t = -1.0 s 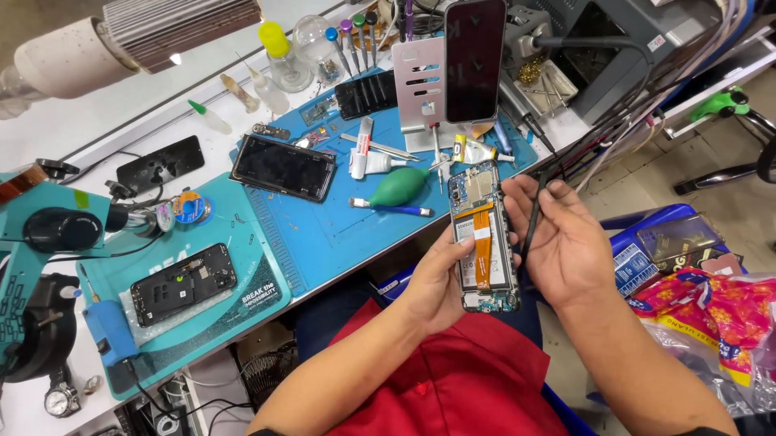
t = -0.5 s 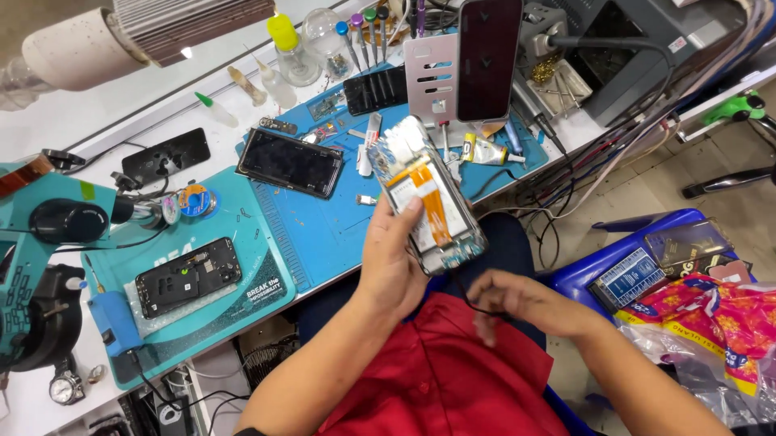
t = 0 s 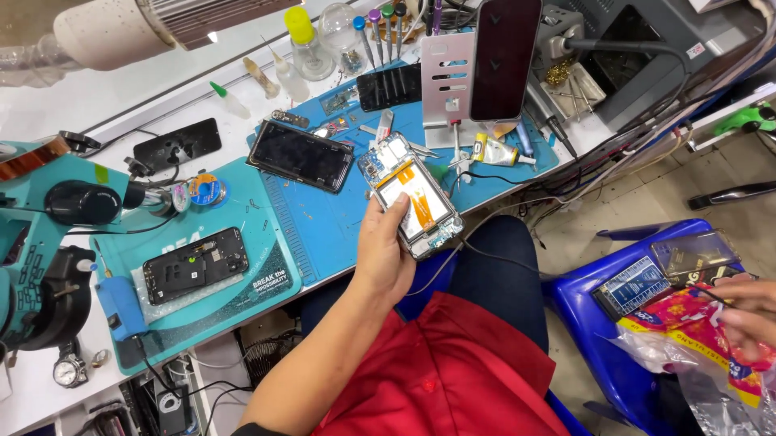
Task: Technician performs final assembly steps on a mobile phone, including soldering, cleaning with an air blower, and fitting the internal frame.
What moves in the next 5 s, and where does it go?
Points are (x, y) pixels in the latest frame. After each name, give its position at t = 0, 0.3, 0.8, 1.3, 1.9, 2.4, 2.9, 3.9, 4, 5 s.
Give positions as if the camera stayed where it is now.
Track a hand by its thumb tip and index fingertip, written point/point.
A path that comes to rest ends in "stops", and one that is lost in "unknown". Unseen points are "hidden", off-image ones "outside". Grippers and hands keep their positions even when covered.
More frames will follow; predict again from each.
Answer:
opened smartphone with exposed battery and orange flex cable: (410, 196) (408, 199) (346, 186) (328, 185) (317, 187) (317, 183) (286, 188) (329, 202) (343, 199) (344, 170)
black charging cable: (715, 298) (631, 273) (446, 217) (405, 206) (377, 208) (381, 210) (381, 224) hidden hidden (421, 245)
left hand: (403, 196)/(401, 180) (401, 200)/(400, 182) (384, 201)/(347, 179) (373, 201)/(330, 182) (363, 195)/(320, 185) (369, 201)/(321, 183) (337, 208)/(284, 185) (369, 233)/(326, 188) (345, 234)/(329, 197) (323, 157)/(314, 162)

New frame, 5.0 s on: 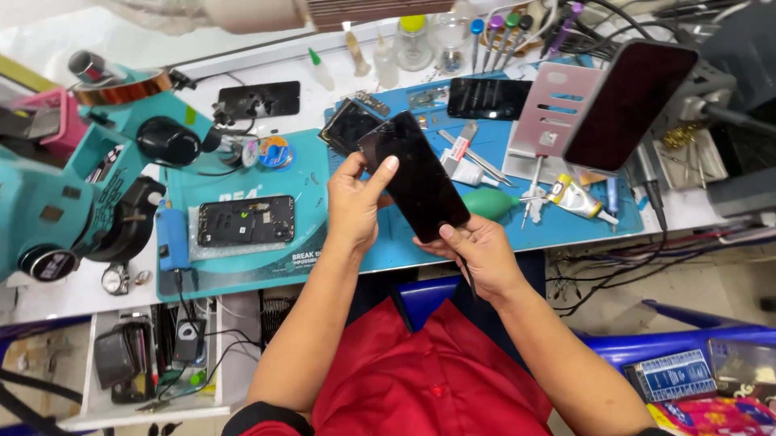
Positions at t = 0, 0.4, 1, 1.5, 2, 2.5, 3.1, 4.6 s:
opened smartphone with exposed battery and orange flex cable: (415, 177) (432, 183) (433, 185) (435, 188) (438, 190) (432, 184) stops
black charging cable: (468, 275) (487, 288) (492, 295) (495, 295) hidden hidden hidden hidden
left hand: (398, 159)/(388, 160) (415, 164)/(404, 168) (438, 209)/(402, 155) (448, 222)/(406, 159) (450, 222)/(409, 161) (445, 216)/(399, 154) (447, 217)/(399, 153) (450, 220)/(410, 159)
right hand: (440, 226)/(440, 228) (457, 232)/(455, 230) (462, 238)/(459, 234) (465, 242)/(467, 209) (468, 244)/(470, 224) (467, 243)/(471, 236) (467, 245)/(472, 238) (470, 250)/(469, 235)

